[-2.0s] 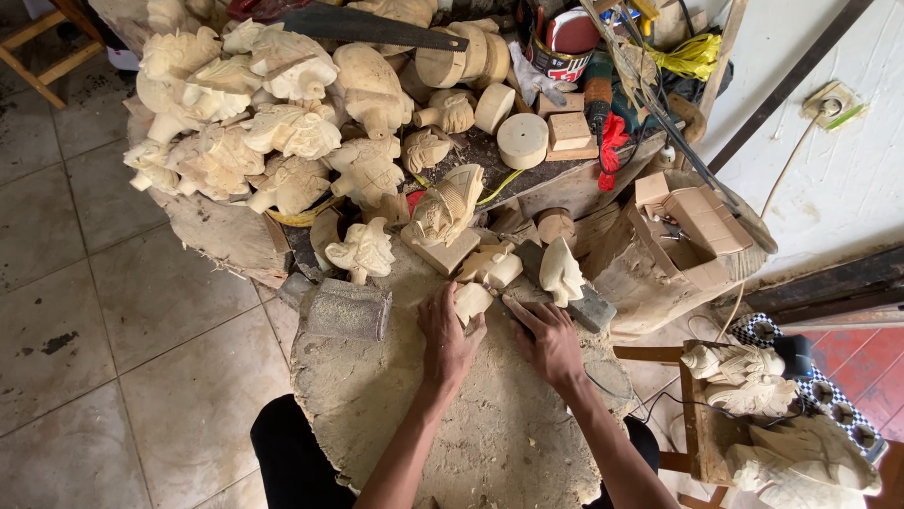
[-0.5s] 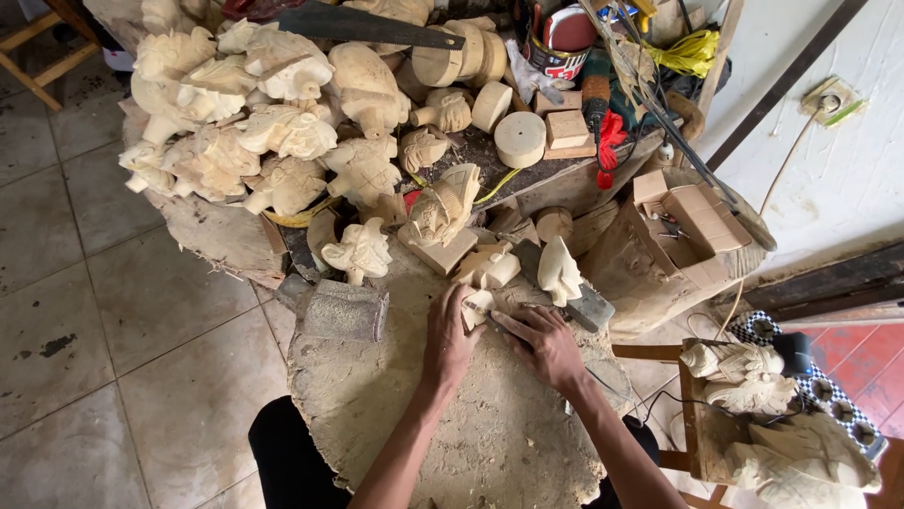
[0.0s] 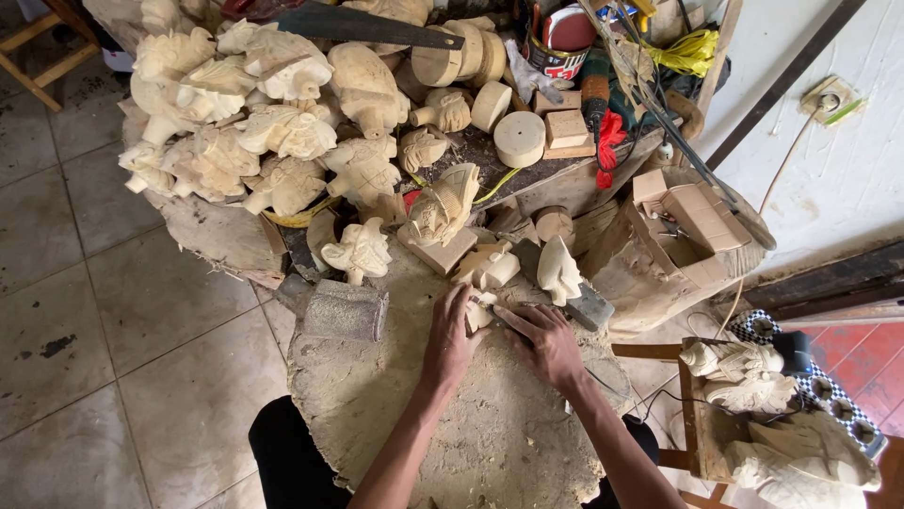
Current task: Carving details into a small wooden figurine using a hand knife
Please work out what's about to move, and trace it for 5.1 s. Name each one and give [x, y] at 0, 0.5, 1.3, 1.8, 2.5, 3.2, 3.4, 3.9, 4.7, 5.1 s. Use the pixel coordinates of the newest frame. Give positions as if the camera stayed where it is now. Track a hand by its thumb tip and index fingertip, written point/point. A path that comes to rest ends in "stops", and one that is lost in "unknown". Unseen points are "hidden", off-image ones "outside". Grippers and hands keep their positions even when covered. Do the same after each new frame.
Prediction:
small pale wooden figurine: [477, 311] [478, 312] [478, 307] [481, 306] [482, 302] [480, 295] [480, 294] [478, 293] stops
left hand: [491, 332]/[471, 286] [482, 336]/[462, 279] [477, 330]/[470, 280] [478, 330]/[474, 280] [474, 317]/[477, 278] [474, 313]/[470, 279] [474, 313]/[470, 279] [474, 314]/[468, 278] [470, 310]/[465, 282] [465, 309]/[461, 287]

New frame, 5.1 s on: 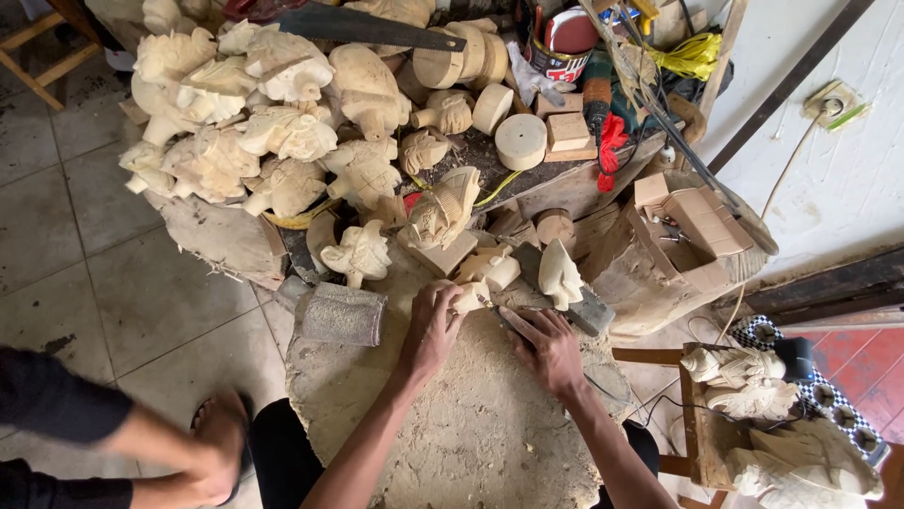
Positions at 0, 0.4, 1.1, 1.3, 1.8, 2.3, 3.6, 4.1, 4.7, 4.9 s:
left hand: [464, 314]/[460, 292] [462, 317]/[464, 295] [464, 315]/[457, 298] [463, 320]/[458, 292] [471, 319]/[467, 287] [472, 321]/[472, 289] [477, 318]/[459, 295] stops

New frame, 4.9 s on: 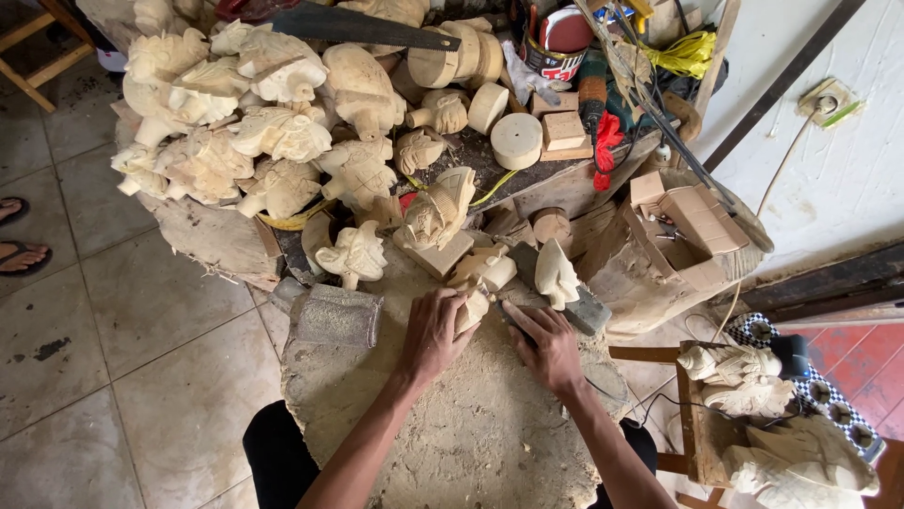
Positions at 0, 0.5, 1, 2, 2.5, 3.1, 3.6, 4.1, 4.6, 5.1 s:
right hand: [514, 328]/[505, 305] [514, 328]/[508, 309] [517, 327]/[510, 306] [518, 330]/[511, 310] [520, 328]/[514, 306] [517, 331]/[510, 310] [519, 332]/[511, 311] [518, 335]/[509, 313] [509, 334]/[502, 316] [507, 338]/[495, 320]

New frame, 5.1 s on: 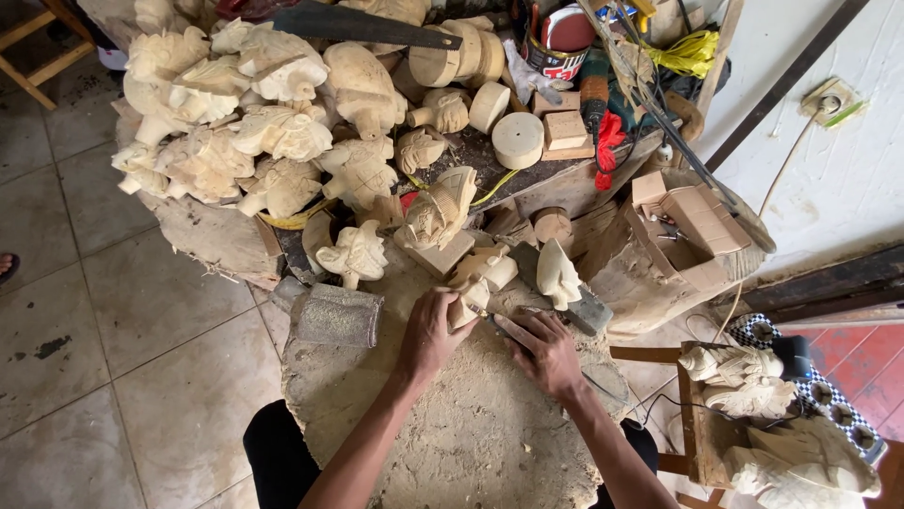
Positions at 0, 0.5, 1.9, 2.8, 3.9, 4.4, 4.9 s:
left hand: [476, 322]/[457, 299] [476, 323]/[458, 300] [482, 324]/[471, 282] [478, 325]/[471, 286] [457, 324]/[459, 277] stops

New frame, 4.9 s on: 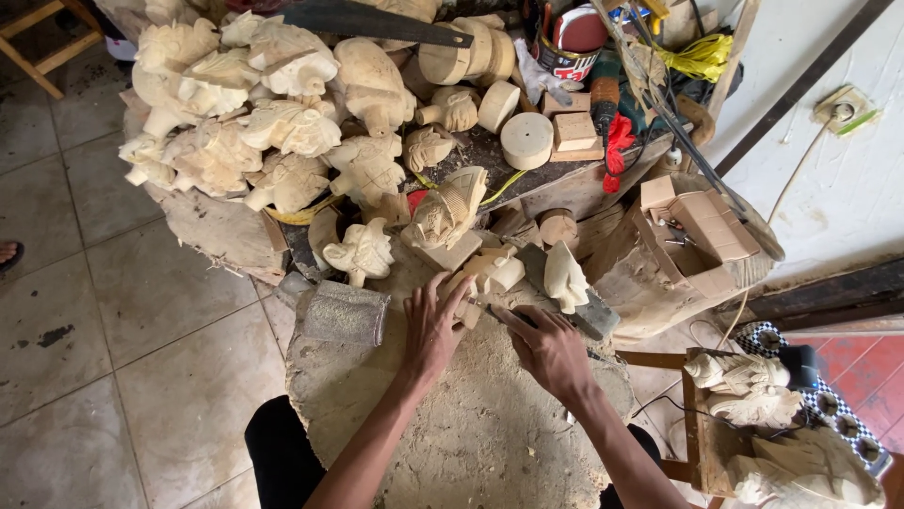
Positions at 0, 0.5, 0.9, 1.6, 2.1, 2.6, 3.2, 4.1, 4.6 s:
slim dark carving tool: [517, 317] [522, 317] [518, 320] [516, 326] [509, 327] [509, 327] [512, 322] [510, 317] [501, 330]
left hand: [461, 325]/[470, 276] [480, 330]/[469, 277] [486, 328]/[464, 273] [482, 329]/[465, 277] [485, 333]/[467, 277] stops
right hand: [517, 331]/[500, 320] [522, 335]/[507, 318] [519, 337]/[505, 320] [515, 340]/[501, 327] [524, 349]/[505, 321] [520, 349]/[506, 324] [527, 346]/[510, 314] [524, 338]/[507, 309] [513, 349]/[494, 324]

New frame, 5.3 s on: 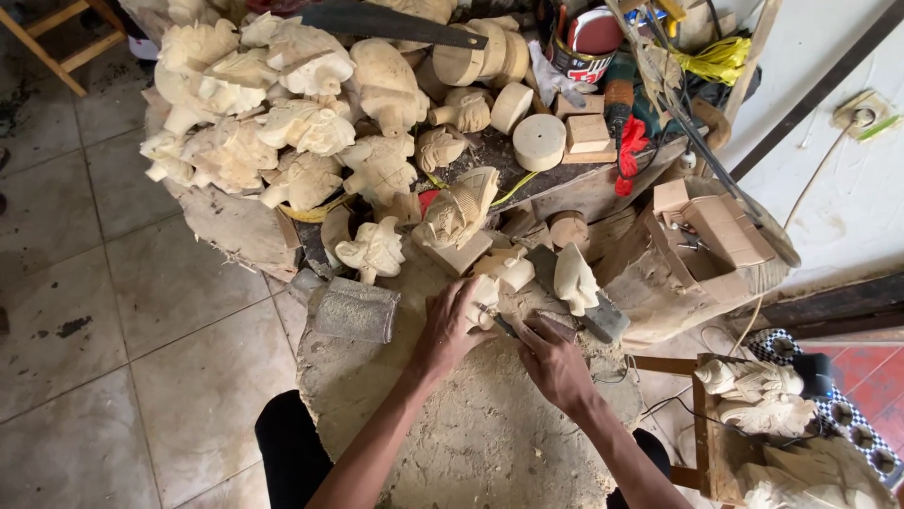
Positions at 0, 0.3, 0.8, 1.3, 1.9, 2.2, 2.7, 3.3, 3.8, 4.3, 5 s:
slim dark carving tool: [508, 328] [512, 324] [518, 324] [527, 327] [542, 322] [538, 323] [533, 324] [516, 362] [538, 369] [548, 357] [553, 303]
left hand: [494, 337]/[478, 278] [489, 337]/[477, 279] [496, 336]/[477, 276] [503, 335]/[478, 279] [486, 325]/[473, 282] [480, 314]/[465, 279] [478, 314]/[467, 280] [450, 306]/[450, 286] [467, 304]/[477, 301] [492, 325]/[475, 287] [491, 326]/[480, 289]
right hand: [522, 350]/[510, 326] [527, 349]/[515, 319] [530, 345]/[519, 316] [533, 347]/[524, 318] [549, 350]/[548, 311] [567, 365]/[550, 317] [563, 368]/[540, 315] [533, 373]/[519, 343] [553, 349]/[547, 333] [555, 373]/[551, 351] [547, 356]/[550, 339]

